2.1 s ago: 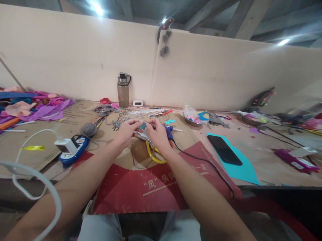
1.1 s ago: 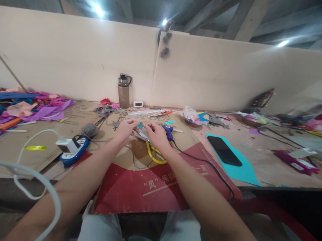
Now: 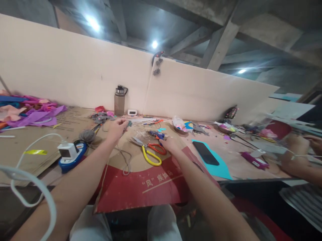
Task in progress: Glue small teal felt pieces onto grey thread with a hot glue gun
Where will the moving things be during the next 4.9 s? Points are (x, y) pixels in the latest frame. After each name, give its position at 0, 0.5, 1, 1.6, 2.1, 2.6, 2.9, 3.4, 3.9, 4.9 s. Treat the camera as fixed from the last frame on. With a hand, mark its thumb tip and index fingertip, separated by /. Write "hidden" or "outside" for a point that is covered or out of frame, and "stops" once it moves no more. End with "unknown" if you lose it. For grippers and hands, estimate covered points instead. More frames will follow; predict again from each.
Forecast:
blue hot glue gun: (159, 135) (161, 124) (157, 123) (152, 125) (151, 125) (150, 125) (150, 125) (151, 126) (151, 125) (162, 129)
right hand: (160, 139)/(162, 141) (159, 132)/(160, 131) (153, 131)/(150, 130) (149, 133)/(147, 133) (149, 133)/(147, 133) (149, 134)/(147, 132) (149, 134)/(147, 132) (148, 134)/(146, 132) (149, 134)/(147, 131) (160, 133)/(160, 134)

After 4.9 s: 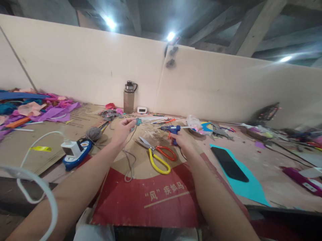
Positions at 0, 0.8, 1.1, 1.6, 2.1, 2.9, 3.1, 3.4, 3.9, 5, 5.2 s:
small teal felt piece with grey thread: (138, 122) (141, 124) (143, 125) (143, 125) (142, 127) (145, 128) (145, 129) (143, 132) stops
blue hot glue gun: (173, 131) (175, 139) stops
left hand: (137, 121)/(136, 122) (140, 123)/(139, 124) (142, 124)/(142, 123) (143, 125)/(142, 125) (142, 125)/(141, 127) (145, 127)/(144, 128) (145, 129)/(145, 127) (145, 129)/(143, 130) (144, 128)/(144, 128) (145, 130)/(145, 130) (146, 130)/(144, 131)
right hand: (170, 134)/(170, 135) (143, 126)/(144, 125) (145, 126)/(145, 128) (145, 127)/(145, 129) (144, 128)/(145, 130) (147, 127)/(148, 128) (148, 128)/(148, 128) (145, 130)/(146, 131) (148, 129)/(152, 130) (146, 130)/(148, 132) (146, 131)/(147, 132)

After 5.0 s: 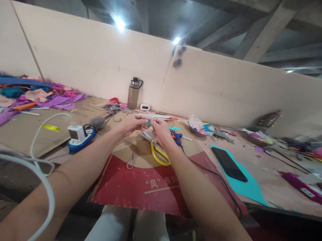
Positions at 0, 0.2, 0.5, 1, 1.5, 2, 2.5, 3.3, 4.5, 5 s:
small teal felt piece with grey thread: (149, 123) (147, 124) (150, 122) (147, 123) (147, 122) (149, 123) (147, 124) (147, 123) (143, 116) (142, 114)
left hand: (149, 121)/(148, 121) (150, 122)/(148, 122) (149, 121)/(149, 121) (148, 123)/(147, 123) (148, 122)/(146, 121) (149, 123)/(148, 122) (147, 122)/(145, 123) (146, 123)/(146, 122) (143, 113)/(141, 114) (142, 112)/(140, 113)
right hand: (150, 122)/(152, 124) (149, 122)/(150, 124) (150, 120)/(153, 123) (149, 122)/(150, 125) (149, 122)/(148, 119) (151, 120)/(151, 124) (150, 120)/(150, 124) (152, 122)/(152, 121) (145, 125)/(144, 131) (174, 136)/(177, 138)

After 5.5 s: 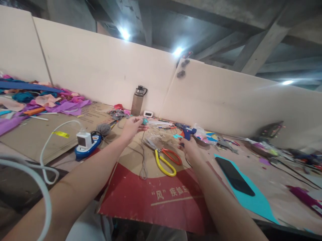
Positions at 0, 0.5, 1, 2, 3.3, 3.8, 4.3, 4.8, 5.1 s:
small teal felt piece with grey thread: (145, 122) (146, 123) (148, 124) (149, 125) (150, 124) (151, 125) (153, 127) (153, 129) (153, 130)
blue hot glue gun: (186, 131) (170, 127) (167, 128) (166, 129) hidden (181, 147) stops
left hand: (145, 119)/(143, 121) (147, 122)/(144, 123) (148, 122)/(146, 124) (149, 122)/(146, 124) (150, 123)/(151, 123) (151, 124)/(151, 125) (154, 125)/(154, 125) (155, 128)/(154, 128) (155, 128)/(155, 129)
right hand: (181, 138)/(183, 135) (166, 132)/(163, 133) (164, 134)/(163, 131) (163, 135)/(163, 129) (164, 133)/(168, 130) (155, 127)/(154, 127) (156, 126)/(156, 129) (157, 127)/(157, 130) (157, 127)/(156, 127)

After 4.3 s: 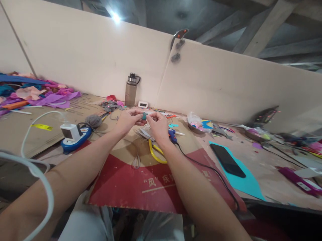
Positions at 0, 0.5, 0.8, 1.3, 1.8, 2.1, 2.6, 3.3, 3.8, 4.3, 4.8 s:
small teal felt piece with grey thread: (144, 116) (145, 118) (145, 119) (145, 121) (144, 121) (145, 122) (146, 120) (147, 126) (145, 116) (145, 114) (139, 110)
left hand: (145, 114)/(145, 114) (146, 117)/(146, 117) (146, 117)/(146, 119) (146, 119)/(145, 120) (146, 120)/(145, 120) (147, 121)/(146, 121) (146, 120)/(143, 118) (148, 123)/(147, 123) (144, 119)/(142, 118) (146, 116)/(142, 116) (140, 112)/(136, 112)
right hand: (148, 116)/(148, 118) (148, 116)/(150, 119) (148, 116)/(148, 117) (146, 119)/(146, 120) (147, 119)/(147, 122) (147, 119)/(147, 122) (148, 118)/(147, 118) (148, 121)/(147, 122) (149, 120)/(148, 121) (150, 119)/(148, 120) (168, 120)/(167, 122)

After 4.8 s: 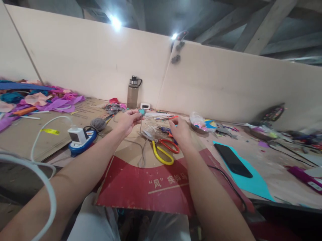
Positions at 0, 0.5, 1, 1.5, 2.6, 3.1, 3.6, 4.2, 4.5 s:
blue hot glue gun: (167, 131) (170, 130) (167, 115) (162, 117) (158, 119) (163, 117) (168, 125) (174, 134) (174, 134)
right hand: (170, 120)/(170, 123) (170, 131)/(170, 130) (163, 123)/(162, 120) (160, 125)/(160, 122) stops

